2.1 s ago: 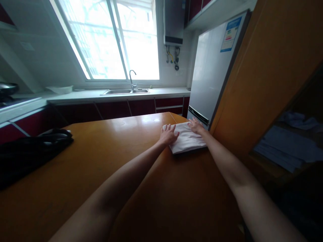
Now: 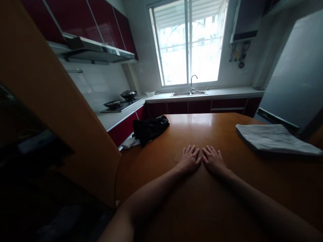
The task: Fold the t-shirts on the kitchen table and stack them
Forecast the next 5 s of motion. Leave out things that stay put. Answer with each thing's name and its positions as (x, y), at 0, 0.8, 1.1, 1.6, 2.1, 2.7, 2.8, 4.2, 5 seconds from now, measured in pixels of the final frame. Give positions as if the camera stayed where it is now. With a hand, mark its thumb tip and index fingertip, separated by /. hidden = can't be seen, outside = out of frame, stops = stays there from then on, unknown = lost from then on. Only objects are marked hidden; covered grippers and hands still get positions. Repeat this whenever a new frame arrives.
black Nike t-shirt: (148, 129) (149, 127) (163, 134) (164, 134) (188, 143) (190, 148) (190, 147) (203, 153) (207, 162)
crumpled white t-shirt: (130, 143) (130, 143) (130, 143) (130, 143) (130, 143) (135, 142) (140, 142) (149, 145) (149, 145)
left hand: (202, 159)/(200, 150) (158, 136)/(161, 131) (186, 145)/(184, 140) (169, 140)/(165, 136) (202, 158)/(198, 153) (151, 139)/(150, 138) (156, 141)/(156, 141) (189, 166)/(191, 163) (190, 166)/(194, 160)
right hand: (203, 156)/(203, 149) (203, 156)/(204, 150) (204, 156)/(204, 150) (203, 156)/(203, 150) (205, 150)/(205, 142) (194, 166)/(192, 156) (194, 162)/(193, 153) (248, 169)/(235, 161) (239, 173)/(230, 168)

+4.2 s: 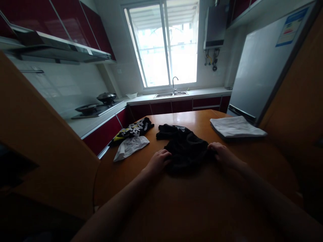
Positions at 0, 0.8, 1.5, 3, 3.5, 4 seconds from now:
black Nike t-shirt: (185, 148) (188, 155) (180, 160) (179, 171) (183, 170) (181, 166)
left hand: (170, 160)/(172, 157) (171, 160)/(175, 154) (166, 153)/(170, 147) (155, 146)/(159, 143) (159, 138)/(160, 136) (161, 139)/(158, 136)
right hand: (218, 155)/(208, 149) (209, 158)/(204, 155) (205, 159)/(196, 155) (191, 144)/(193, 138) (201, 135)/(202, 132) (196, 138)/(198, 136)

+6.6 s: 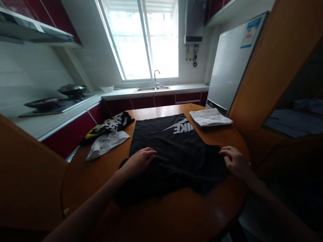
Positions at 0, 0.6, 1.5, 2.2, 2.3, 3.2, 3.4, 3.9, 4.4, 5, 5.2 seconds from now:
black Nike t-shirt: (169, 155) (165, 163) (167, 170) (167, 168) (169, 167) stops
left hand: (156, 157)/(159, 154) (121, 187)/(125, 172) (142, 227)/(151, 221) (105, 175)/(109, 168) (105, 176)/(105, 172) (124, 173)/(125, 162) (125, 174)/(123, 161) (138, 178)/(140, 162) (153, 175)/(156, 159) (155, 148)/(152, 140) (155, 147)/(152, 140)
right hand: (225, 157)/(218, 155) (205, 178)/(201, 172) (207, 201)/(204, 203) (220, 150)/(220, 148) (222, 150)/(225, 152) (210, 155)/(209, 146) (210, 159)/(213, 148) (203, 160)/(201, 148) (185, 180)/(177, 166) (182, 143)/(182, 135) (183, 143)/(184, 136)

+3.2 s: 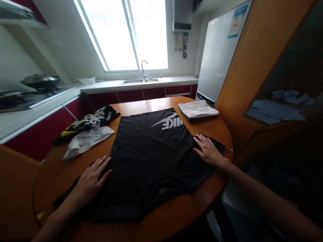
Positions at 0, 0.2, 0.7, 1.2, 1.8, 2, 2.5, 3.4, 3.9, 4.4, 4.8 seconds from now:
black Nike t-shirt: (150, 158) (150, 158) (150, 158) (150, 158) (150, 158) (150, 158) (150, 158) (157, 158) (157, 155) (151, 156) (158, 154)
left hand: (107, 171)/(108, 160) (109, 172)/(107, 159) (122, 175)/(124, 158) (138, 170)/(142, 154) (142, 143)/(138, 135) (142, 142)/(138, 135) (140, 135)/(137, 130) (70, 199)/(66, 196) (71, 205)/(62, 210) (107, 176)/(106, 173) (101, 163)/(105, 161)
right hand: (196, 146)/(196, 138) (196, 150)/(200, 140) (190, 151)/(188, 140) (171, 171)/(163, 159) (169, 136)/(170, 129) (171, 136)/(172, 130) (165, 134)/(167, 128) (164, 134)/(166, 128) (111, 202)/(104, 190) (118, 155)/(116, 161) (127, 165)/(124, 153)

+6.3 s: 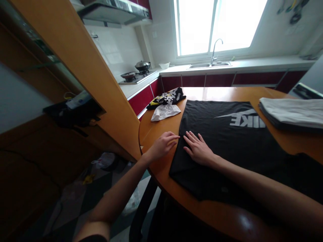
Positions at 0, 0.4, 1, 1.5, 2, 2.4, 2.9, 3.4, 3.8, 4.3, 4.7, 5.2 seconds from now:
left hand: (178, 144)/(183, 139) (180, 132)/(179, 134) (180, 133)/(183, 133) (185, 144)/(190, 135) (185, 144)/(191, 135) (185, 145)/(191, 135) (185, 145)/(191, 135) (190, 152)/(192, 138) (190, 163)/(190, 144) (187, 150)/(183, 136) (188, 161)/(188, 144) (187, 168)/(189, 148)
right hand: (185, 147)/(183, 137) (187, 143)/(186, 136) (189, 144)/(187, 138) (181, 167)/(176, 164) (179, 182)/(175, 180) (178, 185)/(172, 178) (178, 187)/(170, 179) (196, 138)/(187, 131) (189, 143)/(185, 134) (189, 144)/(185, 134) (194, 139)/(190, 133) (194, 139)/(190, 133)

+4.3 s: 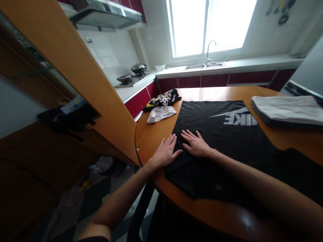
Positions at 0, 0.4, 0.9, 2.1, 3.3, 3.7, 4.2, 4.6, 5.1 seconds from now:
black Nike t-shirt: (220, 143) (220, 143) (220, 143) (204, 138) (209, 141) (212, 142) (208, 141) stops
left hand: (182, 150)/(178, 137) (183, 161)/(183, 145) (182, 169)/(184, 149) (231, 181)/(247, 167) (290, 204)/(312, 194) (266, 152)/(252, 133) (256, 158)/(264, 145) (249, 155)/(253, 145) (296, 220)/(321, 205)
right hand: (184, 144)/(180, 134) (189, 140)/(186, 134) (189, 139)/(185, 134) outside outside (298, 143)/(287, 138) (271, 142)/(268, 146) (271, 142)/(270, 145) (268, 141)/(269, 143)

